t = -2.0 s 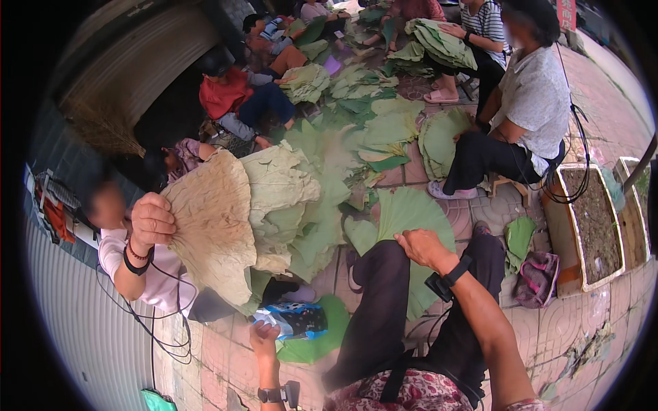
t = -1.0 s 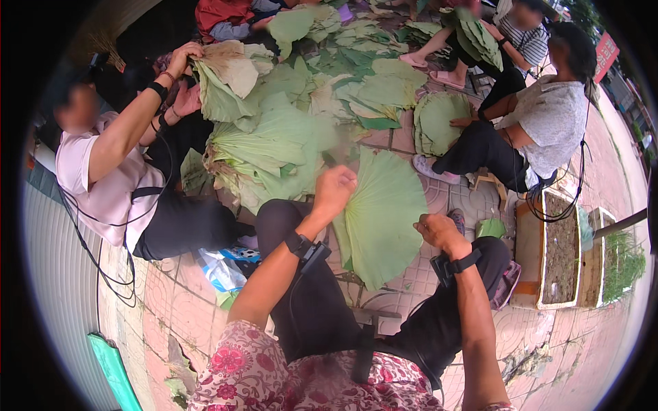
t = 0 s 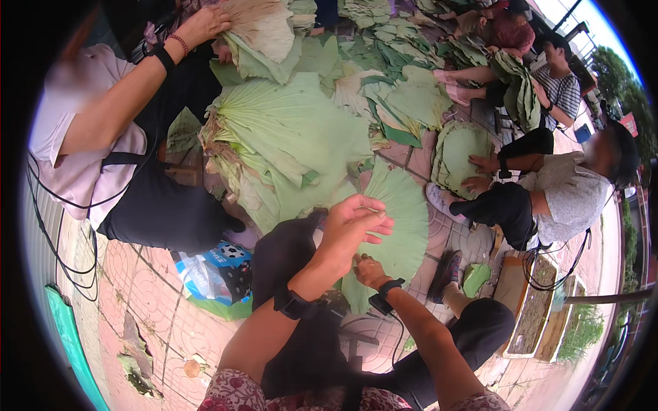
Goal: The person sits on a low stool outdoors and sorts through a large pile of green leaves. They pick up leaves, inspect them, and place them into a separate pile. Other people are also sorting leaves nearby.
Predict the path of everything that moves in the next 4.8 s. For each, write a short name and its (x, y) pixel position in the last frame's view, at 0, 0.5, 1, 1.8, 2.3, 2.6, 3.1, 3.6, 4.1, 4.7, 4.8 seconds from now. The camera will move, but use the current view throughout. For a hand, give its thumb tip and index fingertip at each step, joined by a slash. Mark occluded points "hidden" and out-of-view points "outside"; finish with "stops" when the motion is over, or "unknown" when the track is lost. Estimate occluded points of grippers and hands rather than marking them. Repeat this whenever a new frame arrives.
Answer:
large green lotus leaf: (393, 228) (393, 217) (398, 219) (413, 259) (424, 271) (419, 269) (448, 259) (452, 245) (421, 269) (399, 229) (396, 224)
left hand: (387, 214)/(385, 208) (397, 237)/(396, 232) (398, 228)/(396, 225) (415, 234)/(416, 206) (429, 244)/(430, 236) (424, 238)/(422, 229) (403, 226)/(387, 214) (426, 231)/(422, 237) (378, 190)/(386, 197) (382, 203)/(403, 210) (374, 196)/(395, 202)
right hand: (356, 269)/(357, 259) (341, 229)/(344, 224) (361, 251)/(363, 244) (453, 251)/(458, 239) (444, 257)/(455, 241) (457, 258)/(453, 257) (510, 259)/(499, 251) (518, 252)/(507, 241) (498, 260)/(487, 249) (492, 232)/(472, 229) (492, 233)/(473, 230)

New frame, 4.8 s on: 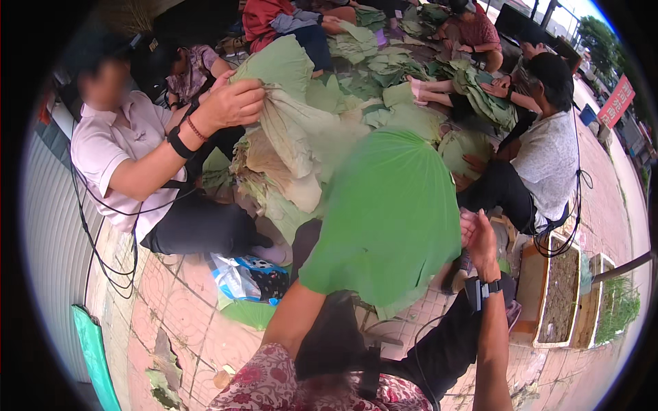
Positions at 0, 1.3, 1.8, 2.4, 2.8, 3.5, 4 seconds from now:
large green lotus leaf: (389, 216) (430, 226) (439, 136) (356, 90) (345, 116) (395, 118) (435, 190)
left hand: (360, 191)/(381, 195) (386, 204)/(407, 216) (364, 189)/(365, 191) (394, 194)/(398, 197) (397, 194)/(406, 199) (376, 189)/(389, 194) (358, 193)/(366, 199)
right hand: (480, 210)/(463, 212) (500, 203)/(493, 195) (489, 74)/(476, 72) outside/(369, 5) outside/(366, 15) (466, 33)/(461, 56) (490, 131)/(485, 148)

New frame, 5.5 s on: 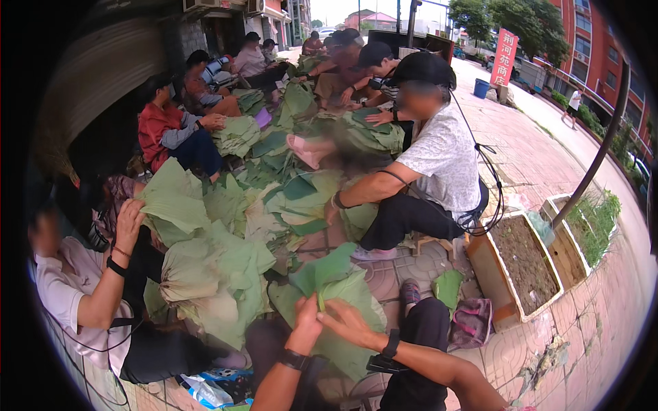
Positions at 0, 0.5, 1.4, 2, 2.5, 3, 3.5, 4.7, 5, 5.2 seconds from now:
large green lotus leaf: (331, 283) (328, 281) (333, 296) (345, 315) (342, 318) (338, 320) (338, 320) (346, 315) (349, 307) (347, 303)
left hand: (312, 291)/(317, 291) (314, 292)/(317, 287) (325, 289)/(329, 291) (343, 295)/(341, 286) (353, 304)/(344, 293) (322, 293)/(316, 285) (293, 295)/(293, 289) (321, 299)/(329, 303) (327, 319)/(329, 307) (316, 308)/(314, 297)
right hand: (319, 317)/(323, 305) (319, 326)/(312, 297) (327, 325)/(330, 295) (348, 292)/(357, 291) (351, 296)/(356, 299) (360, 315)/(363, 315) (356, 350)/(358, 346) (371, 288)/(368, 284) (359, 283)/(362, 275) (369, 282)/(377, 267)

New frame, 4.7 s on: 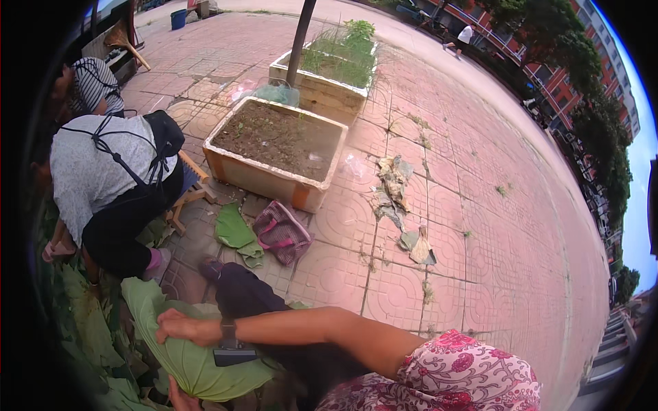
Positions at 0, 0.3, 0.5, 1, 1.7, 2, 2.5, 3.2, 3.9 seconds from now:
large green lotus leaf: (195, 351) (190, 342) (186, 339) (190, 342) (206, 359) (205, 359) (197, 350) (209, 368) (219, 362)
left hand: (167, 373)/(176, 364) (185, 386)/(176, 374) (176, 381)/(167, 373) (179, 373)/(164, 365) (175, 359)/(165, 356) (175, 360)/(169, 359) (175, 359)/(168, 354) (175, 370)/(168, 370) (183, 369)/(187, 372)
right hand: (164, 335)/(162, 330) (162, 329)/(159, 317) (165, 319)/(157, 298) (193, 367)/(176, 353) (188, 356)/(188, 351) (183, 361)/(182, 357) (176, 358)/(175, 353) (181, 367)/(183, 358) (184, 369)/(185, 363)

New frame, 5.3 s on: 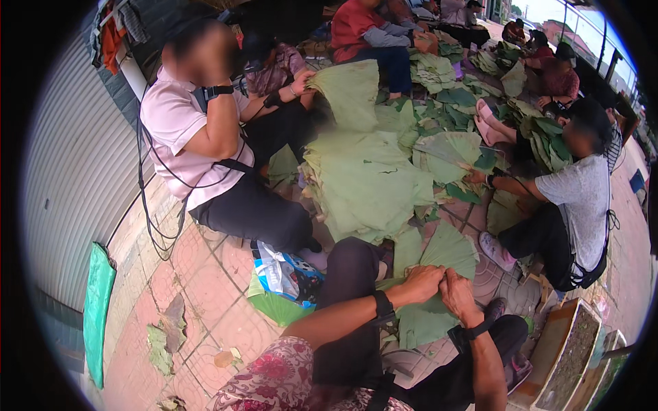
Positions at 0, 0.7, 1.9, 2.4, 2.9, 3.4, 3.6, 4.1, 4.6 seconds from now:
large green lotus leaf: (427, 306) (427, 311) (428, 312) (438, 324) (436, 314) (439, 302) (441, 306) (436, 322) (436, 329)
left hand: (435, 281)/(437, 275) (451, 276)/(453, 269) (440, 311)/(436, 298) (459, 315)/(455, 302) (455, 296)/(448, 287) (452, 281)/(449, 274) (451, 285)/(447, 278) (448, 290)/(443, 285) (447, 289)/(441, 286)
right hand: (443, 283)/(446, 277) (458, 274)/(459, 273) (443, 301)/(451, 300) (461, 298)/(468, 307) (455, 288)/(460, 293) (460, 291)/(463, 288) (459, 292)/(461, 290) (455, 293)/(456, 297) (453, 291)/(454, 296)

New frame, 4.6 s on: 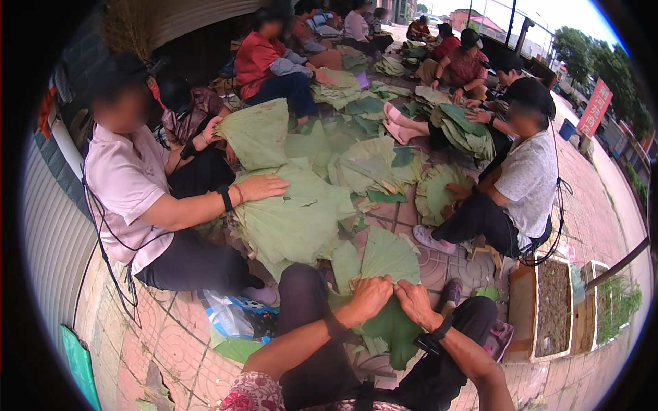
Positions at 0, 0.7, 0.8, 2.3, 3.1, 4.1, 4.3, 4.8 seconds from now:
left hand: (390, 288)/(383, 286) (391, 276)/(385, 275) (390, 274)/(385, 273) (389, 279)/(389, 280) (398, 282)/(397, 284) (385, 276)/(377, 281) (384, 277)/(376, 279) (394, 276)/(391, 284)
right hand: (397, 288)/(400, 292) (396, 277)/(397, 281) (396, 275)/(397, 279) (391, 283)/(394, 287) (401, 289)/(403, 295) (393, 285)/(394, 293) (395, 285)/(395, 292) (405, 284)/(403, 290)

